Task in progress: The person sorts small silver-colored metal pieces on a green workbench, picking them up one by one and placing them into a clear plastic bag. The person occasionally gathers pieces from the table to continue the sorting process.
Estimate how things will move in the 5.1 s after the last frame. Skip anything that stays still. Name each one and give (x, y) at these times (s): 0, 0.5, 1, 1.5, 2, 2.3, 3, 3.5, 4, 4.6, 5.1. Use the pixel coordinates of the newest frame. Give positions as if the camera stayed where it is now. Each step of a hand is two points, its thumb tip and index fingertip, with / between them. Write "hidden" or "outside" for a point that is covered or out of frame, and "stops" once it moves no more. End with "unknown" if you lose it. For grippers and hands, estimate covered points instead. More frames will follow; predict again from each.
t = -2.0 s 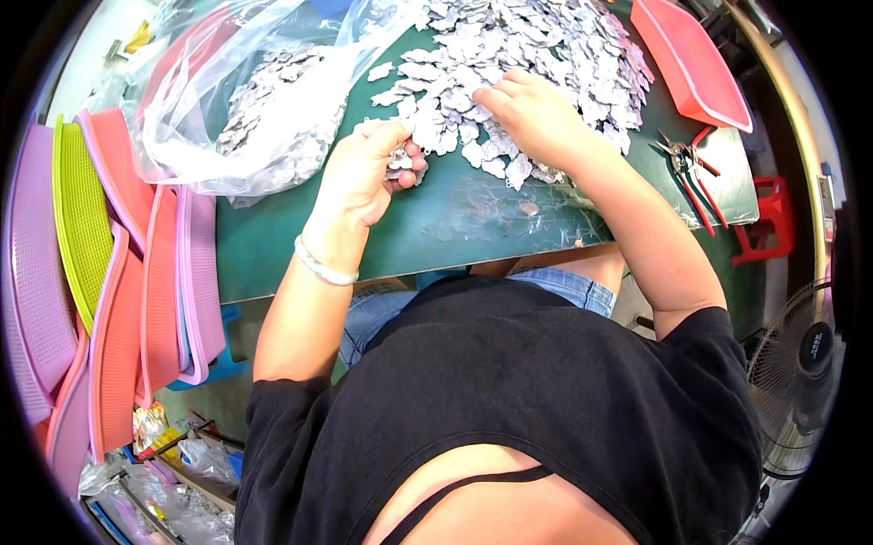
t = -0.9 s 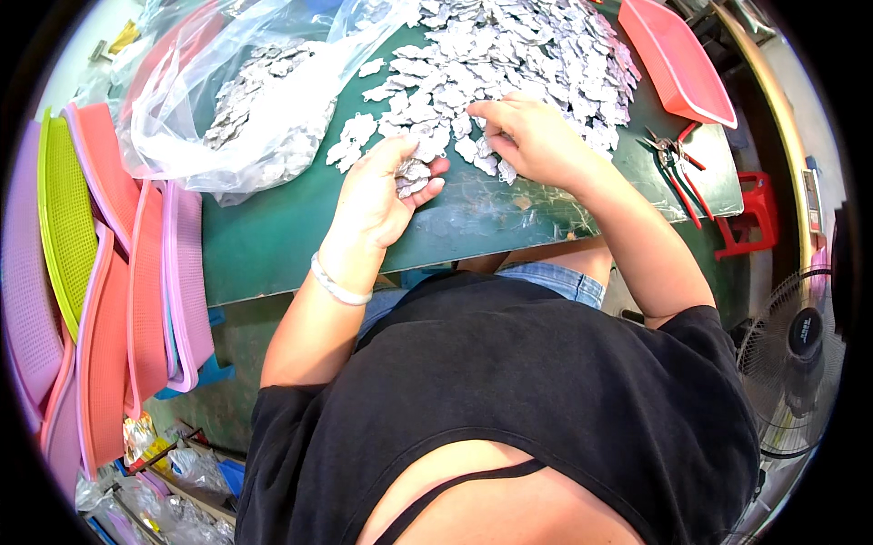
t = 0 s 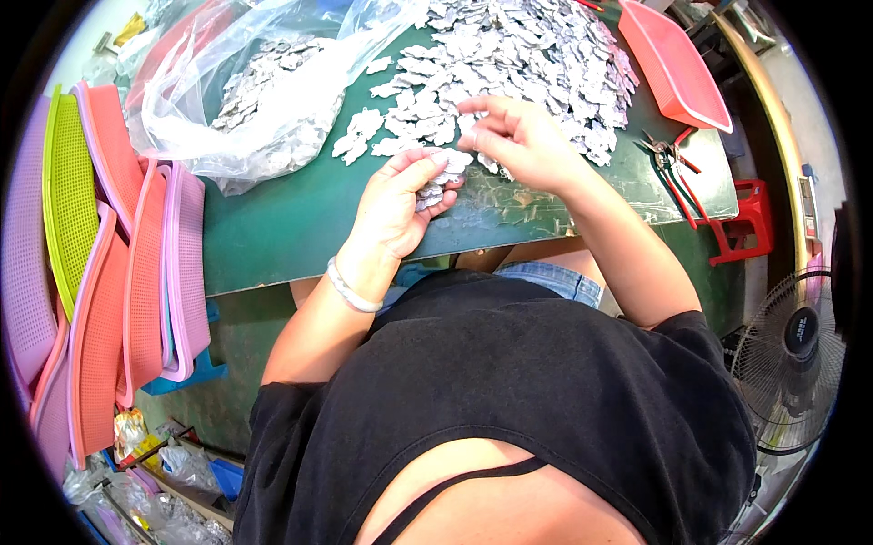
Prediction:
handful of silver metal pieces: (436, 181) (417, 183) (432, 173) hidden hidden hidden hidden hidden hidden hidden hidden
handful of silver metal pieces: hidden hidden hidden hidden hidden hidden (475, 151) (462, 169) (440, 202) (458, 187) (458, 189)
left hand: (436, 158)/(437, 154) (412, 165)/(422, 147) (427, 143)/(428, 138) (218, 11)/(201, 5) (460, 173)/(456, 148) (495, 169)/(469, 153) (471, 161)/(472, 152) (452, 136)/(463, 143) (458, 152)/(465, 156) (466, 160)/(469, 151) (468, 156)/(467, 156)
right hand: (471, 138)/(465, 109) (485, 117)/(484, 94) (472, 135)/(459, 112) (491, 172)/(481, 132) (517, 136)/(509, 107) (536, 133)/(534, 109) (529, 141)/(524, 112) (513, 128)/(496, 99) (520, 160)/(502, 129) (523, 134)/(519, 99) (510, 145)/(497, 108)

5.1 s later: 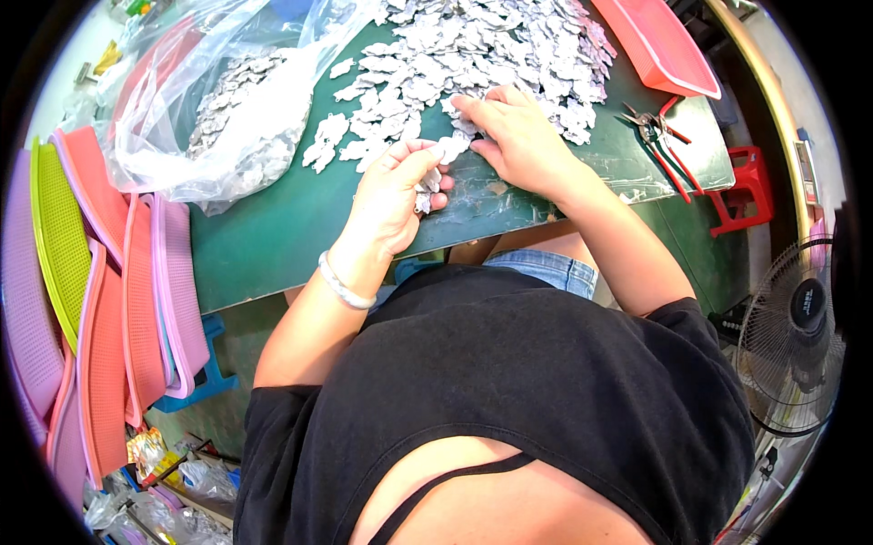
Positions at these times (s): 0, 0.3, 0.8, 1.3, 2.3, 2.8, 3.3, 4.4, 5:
handful of silver metal pieces: (428, 185) (423, 182) (418, 184) (422, 192) (443, 191) (466, 185) (471, 179) (478, 176) (492, 193)
left hand: (435, 151)/(435, 151) (421, 151)/(426, 145) (422, 146)/(422, 146) (431, 150)/(433, 147) (456, 160)/(458, 146) (479, 143)/(478, 141) (475, 152)/(480, 141) (484, 140)/(480, 138) (513, 151)/(513, 152)
right hand: (480, 133)/(461, 97) (482, 133)/(469, 96) (470, 142)/(452, 101) (461, 141)/(448, 112) (522, 129)/(516, 91) (523, 135)/(523, 97) (527, 144)/(535, 97) (547, 154)/(535, 112) (538, 160)/(533, 123)

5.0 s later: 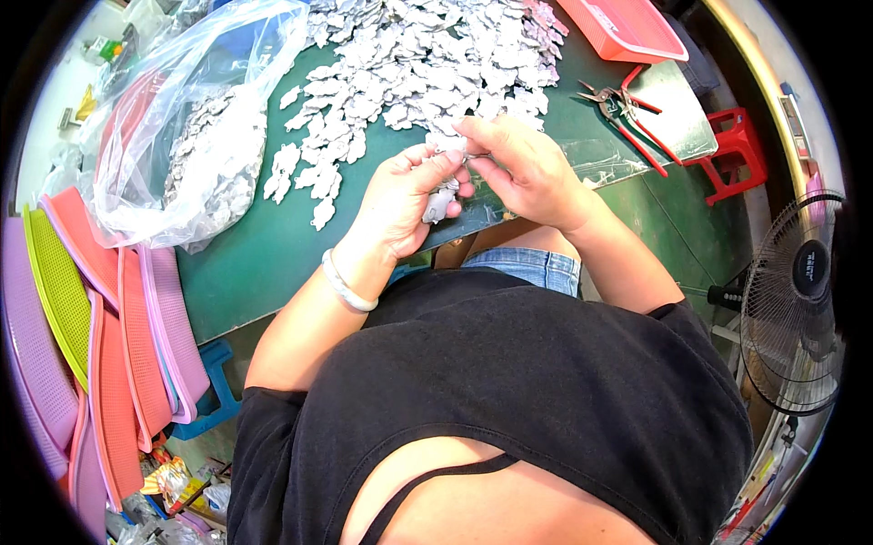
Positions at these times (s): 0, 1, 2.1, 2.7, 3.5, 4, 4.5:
handful of silver metal pieces: (439, 200) (438, 202) (432, 188) (424, 187) (418, 187) (427, 194) (394, 181)
left hand: (454, 154)/(457, 155) (456, 155)/(456, 150) (437, 142)/(443, 138) (423, 143)/(427, 140) (423, 141)/(422, 132) (439, 152)/(441, 138) (397, 132)/(397, 125)
right hand: (483, 158)/(466, 122) (502, 155)/(493, 116) (494, 115)/(491, 86) (497, 133)/(485, 96) (489, 150)/(481, 102) (494, 127)/(487, 100) (493, 115)/(484, 92)

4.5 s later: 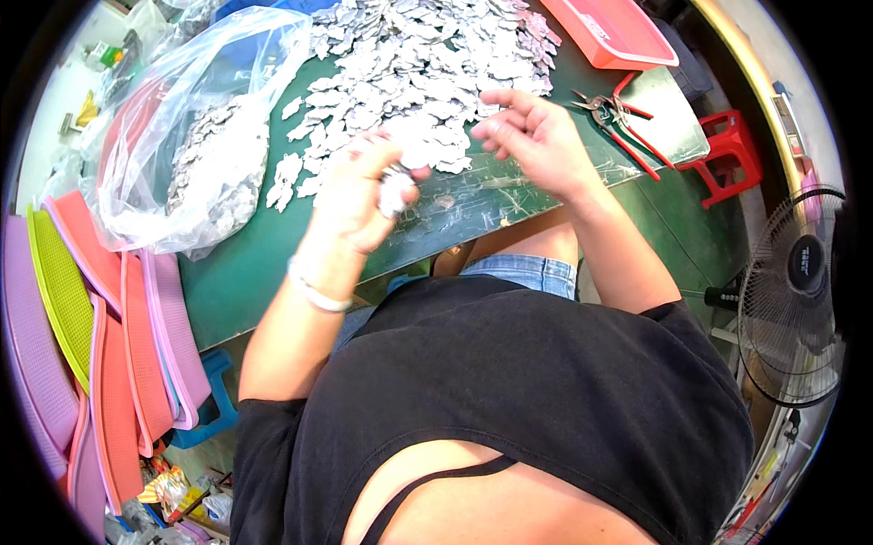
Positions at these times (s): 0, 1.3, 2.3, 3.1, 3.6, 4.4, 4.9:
handful of silver metal pieces: hidden (497, 137) (470, 170) (463, 165) (454, 165) (448, 165) (443, 163)
left hand: (397, 143)/(397, 135) (479, 133)/(487, 132) (475, 137)/(476, 144) (467, 137)/(469, 140) (461, 140)/(463, 129) (455, 128)/(460, 124) (447, 131)/(449, 127)
right hand: (490, 125)/(480, 103) (525, 130)/(519, 101) (511, 136)/(502, 98) (503, 116)/(498, 77) (508, 115)/(505, 84) (504, 96)/(505, 69) (499, 115)/(489, 77)

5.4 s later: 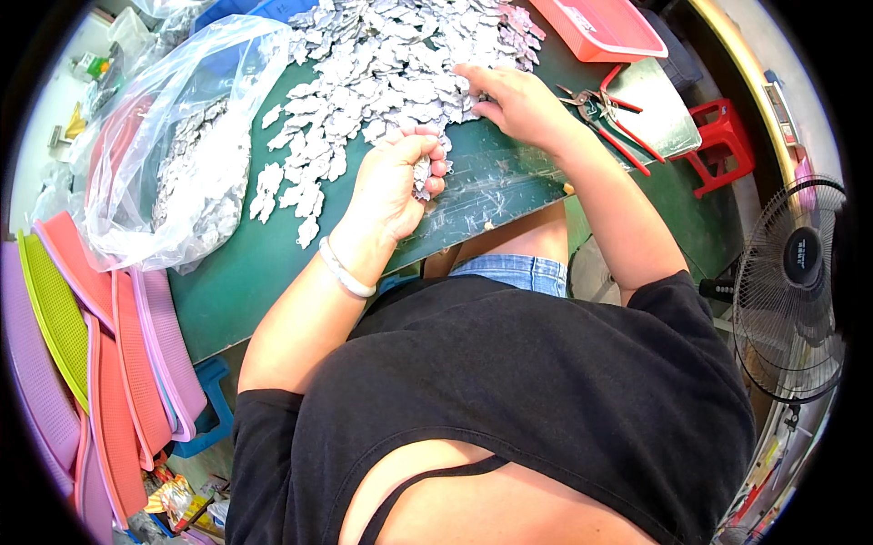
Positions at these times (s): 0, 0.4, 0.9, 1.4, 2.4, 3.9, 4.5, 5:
left hand: (431, 140)/(431, 133) (432, 141)/(435, 132) (434, 125)/(431, 127) (426, 139)/(426, 127) (447, 140)/(444, 130) (413, 130)/(424, 124) (416, 130)/(415, 121) (412, 126)/(416, 123)
right hand: (481, 103)/(461, 69) (478, 99)/(451, 72) (465, 98)/(451, 59) (482, 104)/(453, 56) (485, 119)/(481, 77) (453, 89)/(444, 55) (459, 86)/(451, 55) (467, 105)/(443, 71)

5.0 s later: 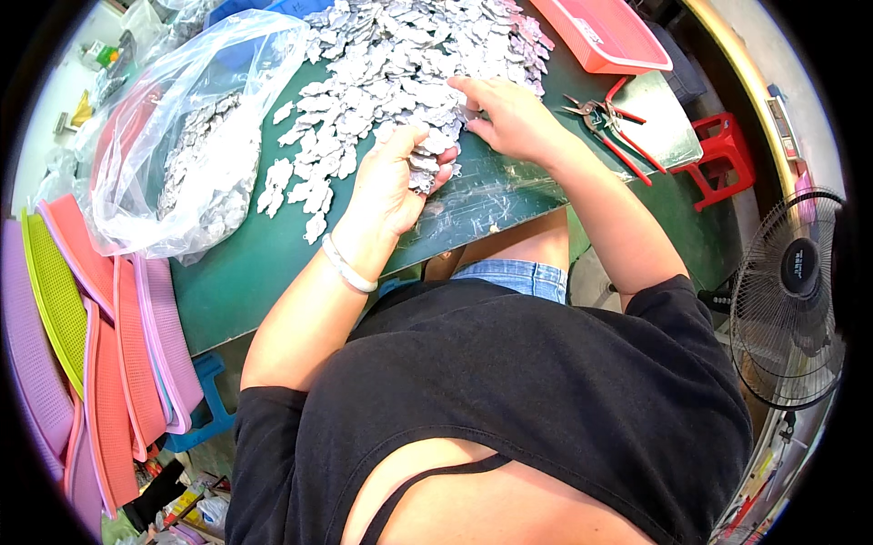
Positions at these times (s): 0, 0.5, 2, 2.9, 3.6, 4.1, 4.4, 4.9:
handful of silver metal pieces: (427, 163) (434, 165) (405, 177) hidden hidden hidden hidden hidden
left hand: (423, 129)/(426, 126) (437, 131)/(435, 126) (412, 139)/(409, 138) (308, 117)/(303, 103) (412, 156)/(417, 149) (410, 159)/(414, 153) (400, 156)/(403, 155) (387, 159)/(401, 150)
right hand: (476, 111)/(455, 77) (468, 118)/(451, 81) (420, 137)/(408, 99) (453, 148)/(431, 112) (446, 142)/(429, 107) (449, 151)/(436, 113) (448, 156)/(427, 111) (454, 154)/(435, 116)

